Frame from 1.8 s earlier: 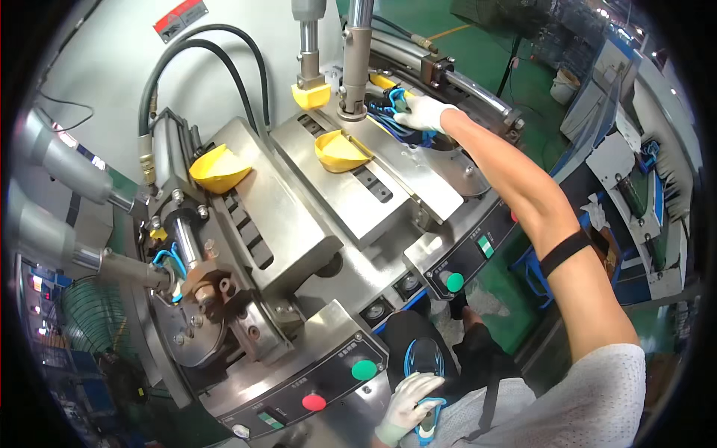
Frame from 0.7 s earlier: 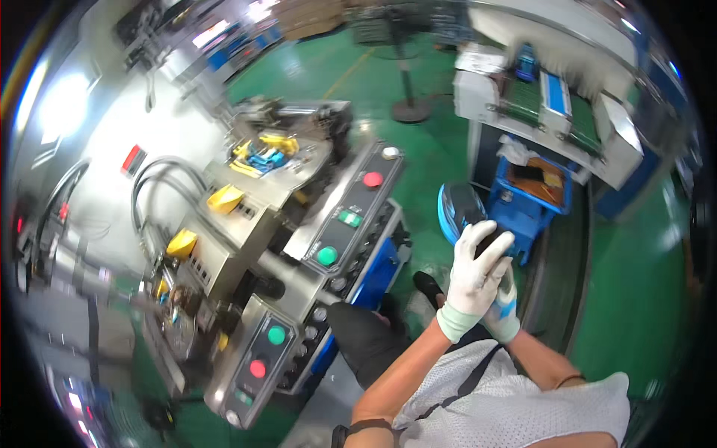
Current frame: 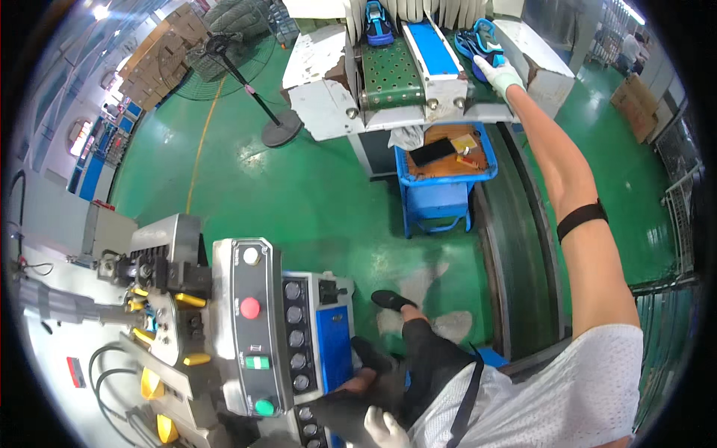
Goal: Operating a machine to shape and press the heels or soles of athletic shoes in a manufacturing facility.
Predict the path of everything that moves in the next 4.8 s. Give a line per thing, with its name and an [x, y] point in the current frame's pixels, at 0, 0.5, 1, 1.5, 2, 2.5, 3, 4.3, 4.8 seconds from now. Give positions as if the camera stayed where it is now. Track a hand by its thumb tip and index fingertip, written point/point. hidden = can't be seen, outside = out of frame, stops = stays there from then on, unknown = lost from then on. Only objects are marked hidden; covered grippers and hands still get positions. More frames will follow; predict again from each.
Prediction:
black and blue athletic shoe: [479, 48] hidden hidden hidden hidden hidden hidden hidden [449, 136]
black and blue athletic shoe: hidden hidden outside outside outside outside [339, 432] [215, 447] outside
left hand: [387, 415]/[372, 409] [385, 416]/[370, 410] outside outside outside outside outside outside outside
right hand: [472, 59]/[493, 61] [456, 197]/[456, 179] [342, 394]/[321, 388] [354, 410]/[338, 407] outside outside/[340, 442] outside/[336, 421] outside/[212, 442] outside

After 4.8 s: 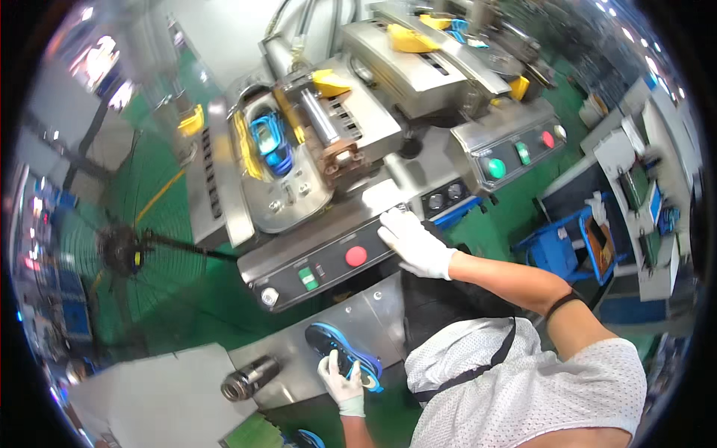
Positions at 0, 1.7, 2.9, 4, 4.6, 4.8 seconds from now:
black and blue athletic shoe: [463, 32] [463, 32] [463, 32] [463, 32] [463, 32] [431, 63]
black and blue athletic shoe: [344, 355] hidden [650, 168] stops
black and blue athletic shoe: hidden hidden outside [421, 332] [558, 238] [552, 229]
left hand: [357, 363]/[336, 352] [468, 298]/[465, 282] outside [389, 342]/[392, 334] [464, 67]/[449, 52] [435, 51]/[423, 42]
right hand: [397, 255]/[379, 226] [630, 194]/[632, 196] [413, 266]/[396, 251] [413, 343]/[396, 323] [561, 272]/[533, 266] [558, 264]/[532, 263]

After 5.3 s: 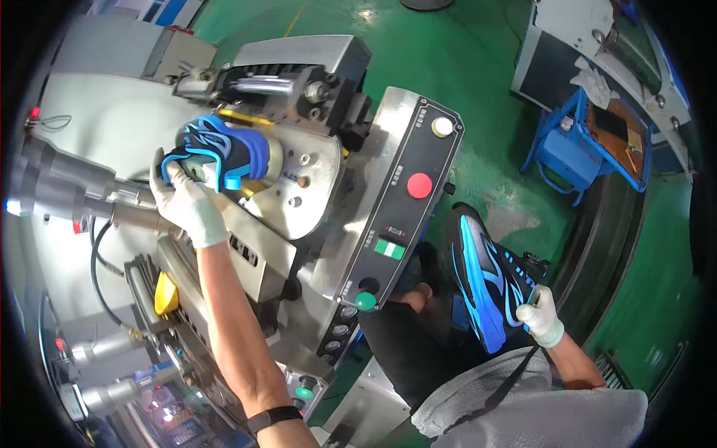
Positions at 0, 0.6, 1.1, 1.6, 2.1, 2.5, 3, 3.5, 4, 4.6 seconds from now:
black and blue athletic shoe: [217, 153] [387, 392] [375, 389] [384, 392] [452, 393] [669, 312] hidden hidden hidden hidden
black and blue athletic shoe: [491, 280] [226, 179] [242, 150] [194, 170] stops
black and blue athletic shoe: outside outside outside outside outside outside outside outside outside [414, 442]
left hand: [167, 166]/[159, 155] [384, 396]/[383, 386] [381, 402]/[381, 390] [385, 393]/[382, 383] [456, 382]/[457, 379] [581, 386]/[610, 386] [453, 373]/[453, 361] [453, 363]/[446, 348] outside [421, 441]/[414, 445]
right hand: [514, 313]/[502, 283] [247, 150]/[276, 129] [249, 152]/[260, 130] [343, 313]/[312, 282] [462, 399]/[478, 363] [642, 314]/[653, 273] unknown

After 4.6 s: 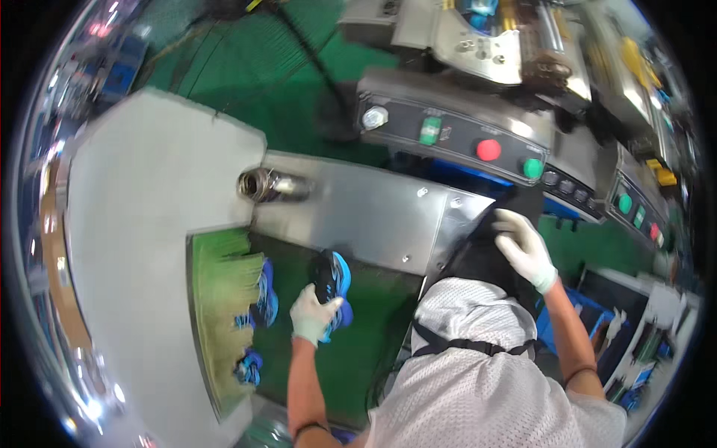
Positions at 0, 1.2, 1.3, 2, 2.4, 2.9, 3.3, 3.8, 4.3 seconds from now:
black and blue athletic shoe: [479, 11] [445, 4] outside [373, 223] [373, 218] [371, 218] [397, 235] [540, 256] [635, 353]
black and blue athletic shoe: [333, 293] [592, 238] [594, 233] [518, 1] [481, 10] outside stops
left hand: [335, 300]/[318, 294] outside outside [377, 243]/[356, 225] [387, 250]/[366, 223] [384, 247]/[360, 222] [402, 248]/[398, 223] [533, 200]/[529, 211] [580, 286]/[593, 280]
right hand: [500, 242]/[501, 214] [574, 288]/[566, 241] [573, 282]/[569, 235] [526, 2]/[517, 2] [472, 0]/outside [450, 16]/outside [495, 196]/[512, 154] [516, 300]/[540, 239] [622, 351]/[626, 358]

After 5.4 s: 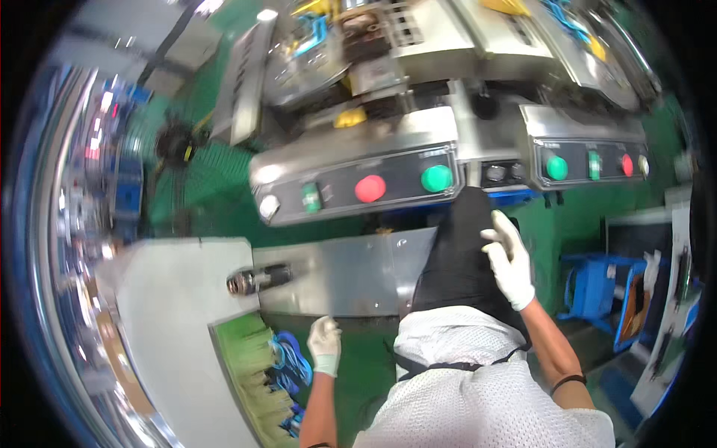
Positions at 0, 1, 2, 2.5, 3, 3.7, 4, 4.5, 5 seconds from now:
black and blue athletic shoe: [566, 19] [566, 19] [566, 19] [566, 19] [568, 43] [477, 271] [466, 258] [458, 264] [499, 277]
black and blue athletic shoe: [294, 422] hidden [532, 285] [603, 274] [603, 252] [602, 46] [556, 36] [577, 20] [577, 20]
left hand: [325, 323]/[328, 318] [290, 413]/[286, 414] [512, 273]/[527, 256] [558, 32]/[539, 7] [552, 5]/[551, 2] [467, 271]/[485, 261] [460, 287]/[479, 273] [456, 278]/[470, 264] [490, 256]/[497, 246]
right hand: [492, 246]/[496, 217] [410, 260]/[403, 233] [483, 283]/[496, 252] [586, 307]/[571, 279] [595, 289]/[577, 263] [601, 54]/[603, 66] [551, 45]/[558, 40] [537, 105]/[560, 68] [522, 277]/[553, 228]

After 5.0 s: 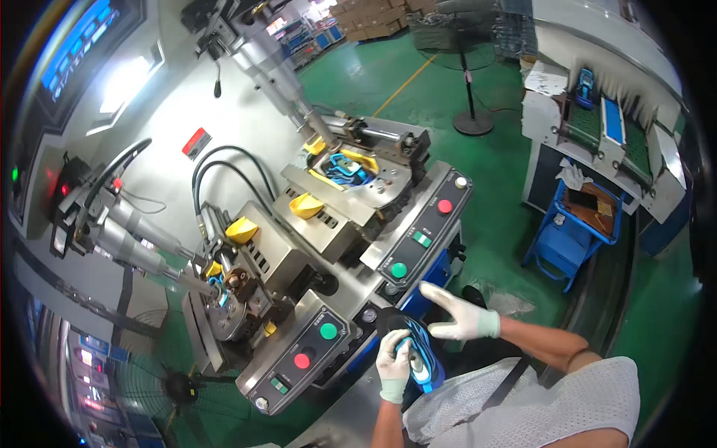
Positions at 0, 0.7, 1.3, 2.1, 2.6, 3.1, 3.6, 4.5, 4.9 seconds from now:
black and blue athletic shoe: [412, 349] [636, 184] hidden hidden hidden hidden hidden hidden hidden
black and blue athletic shoe: [218, 291] [218, 291] [218, 291] [218, 291] [218, 291] [218, 291] [247, 302] [304, 422] [344, 430]
black and blue athletic shoe: outside outside outside outside outside [347, 433] [388, 338] [290, 317] [246, 295]
left hand: [408, 342]/[406, 333] [522, 316]/[531, 294] [451, 354]/[446, 341] outside outside [370, 432]/[350, 417] [239, 288]/[222, 289] [311, 437]/[287, 434] [369, 436]/[345, 436]
right hand: [433, 333]/[425, 289] [626, 204]/[631, 199] [597, 172]/[619, 170] [424, 312]/[413, 300] [369, 417]/[351, 407] [378, 429]/[355, 416] [414, 354]/[400, 333] [317, 324]/[314, 307] [237, 285]/[241, 285]

